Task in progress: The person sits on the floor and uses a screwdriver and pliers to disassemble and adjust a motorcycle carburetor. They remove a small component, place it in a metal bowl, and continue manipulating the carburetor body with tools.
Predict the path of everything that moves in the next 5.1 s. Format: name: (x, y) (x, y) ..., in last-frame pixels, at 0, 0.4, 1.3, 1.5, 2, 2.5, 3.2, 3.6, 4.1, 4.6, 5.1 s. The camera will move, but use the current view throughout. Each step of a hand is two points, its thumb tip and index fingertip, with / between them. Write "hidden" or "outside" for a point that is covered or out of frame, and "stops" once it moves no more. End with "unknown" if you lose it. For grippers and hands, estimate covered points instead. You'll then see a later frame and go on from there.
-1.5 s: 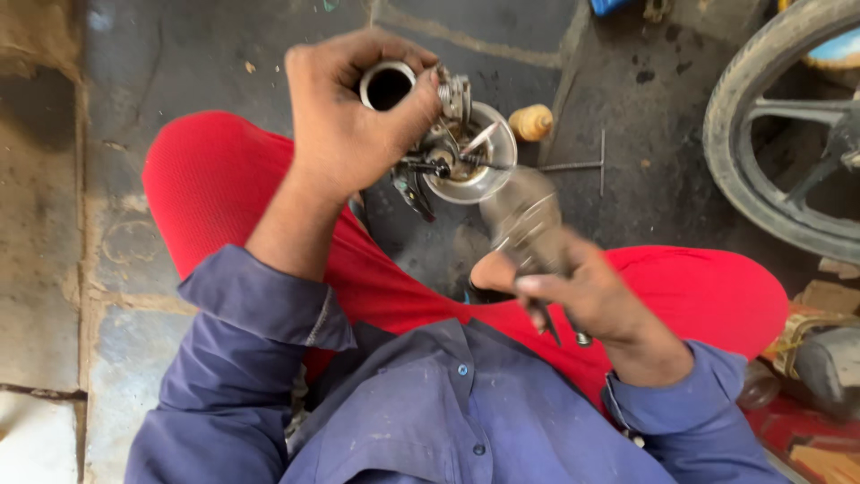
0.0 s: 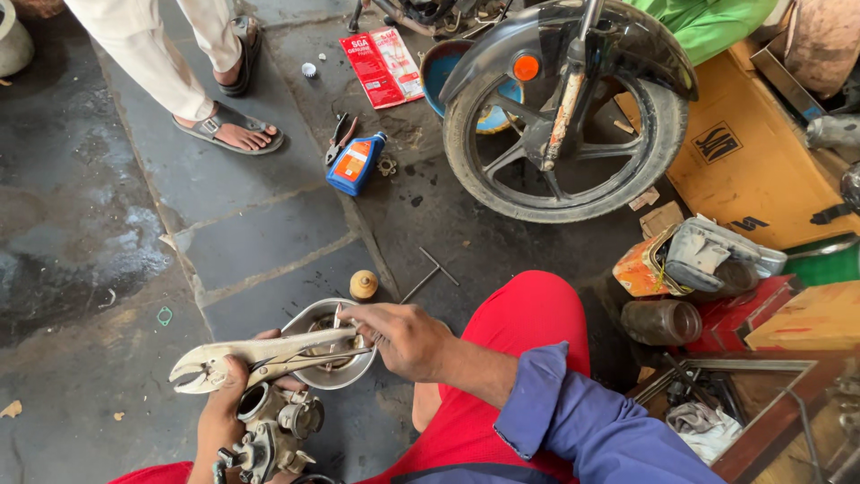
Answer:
metal motorcycle carburetor: (269, 437) (293, 471) (224, 381) (229, 373) (253, 381) (234, 373) (241, 390) (243, 386) (241, 386) (246, 385) (227, 383)
silver locking pliers: (262, 360) (312, 388) (395, 271) (368, 362) (360, 405) (349, 441) (359, 418) (362, 419) (358, 431) (349, 443) (349, 434)
left hand: (229, 357)/(278, 338) (290, 380)/(324, 375) (189, 360)/(195, 322) (197, 356)/(212, 322) (237, 363)/(244, 353) (211, 363)/(208, 365) (229, 378)/(231, 369) (229, 374)/(229, 361) (221, 375)/(223, 365) (224, 372)/(226, 364) (198, 371)/(201, 367)
right hand: (364, 329)/(342, 312) (369, 438)/(377, 434) (423, 346)/(387, 314) (423, 418)/(375, 404) (397, 444)/(366, 452) (381, 468)/(375, 481) (391, 449)/(370, 458) (385, 464)/(370, 482) outside outside outside

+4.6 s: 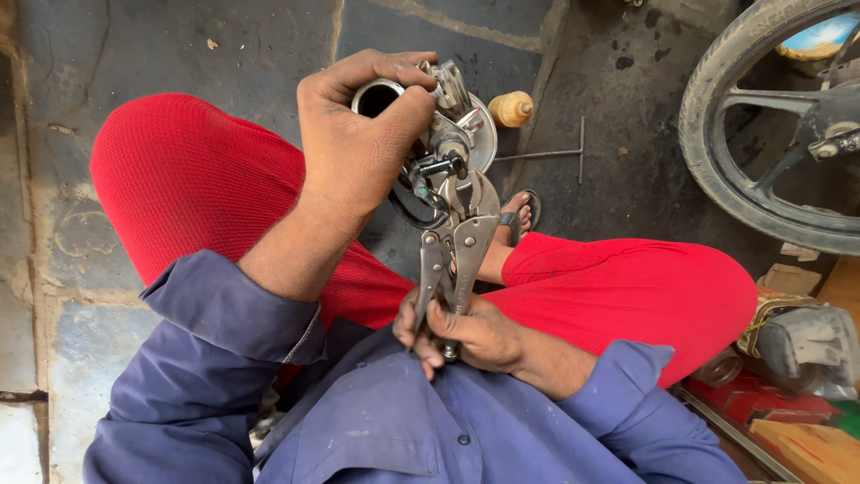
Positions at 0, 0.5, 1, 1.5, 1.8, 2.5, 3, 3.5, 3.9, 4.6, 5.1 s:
metal motorcycle carburetor: (433, 126) (423, 109) (420, 133) (416, 138) (409, 126) (426, 126) (430, 123) (424, 122) (433, 124) (441, 132) (446, 141)
silver locking pliers: (454, 253) (463, 247) (457, 262) (480, 264) (475, 257) (473, 246) (468, 239) (472, 246) (469, 246) (476, 250) (473, 252)
left hand: (422, 92)/(429, 85) (404, 68)/(415, 66) (415, 101)/(423, 94) (411, 105)/(416, 95) (392, 98)/(402, 90) (411, 93)/(418, 84) (423, 99)/(431, 89) (409, 88)/(415, 82) (416, 95)/(424, 86) (427, 101)/(437, 91) (434, 114)/(441, 104)
right hand: (433, 303)/(404, 323) (439, 308)/(401, 292) (446, 322)/(415, 335) (470, 329)/(433, 281) (513, 335)/(443, 268) (474, 309)/(434, 248) (464, 291)/(452, 253) (475, 312)/(427, 263) (461, 306)/(418, 274) (466, 310)/(430, 279) (475, 315)/(437, 296)

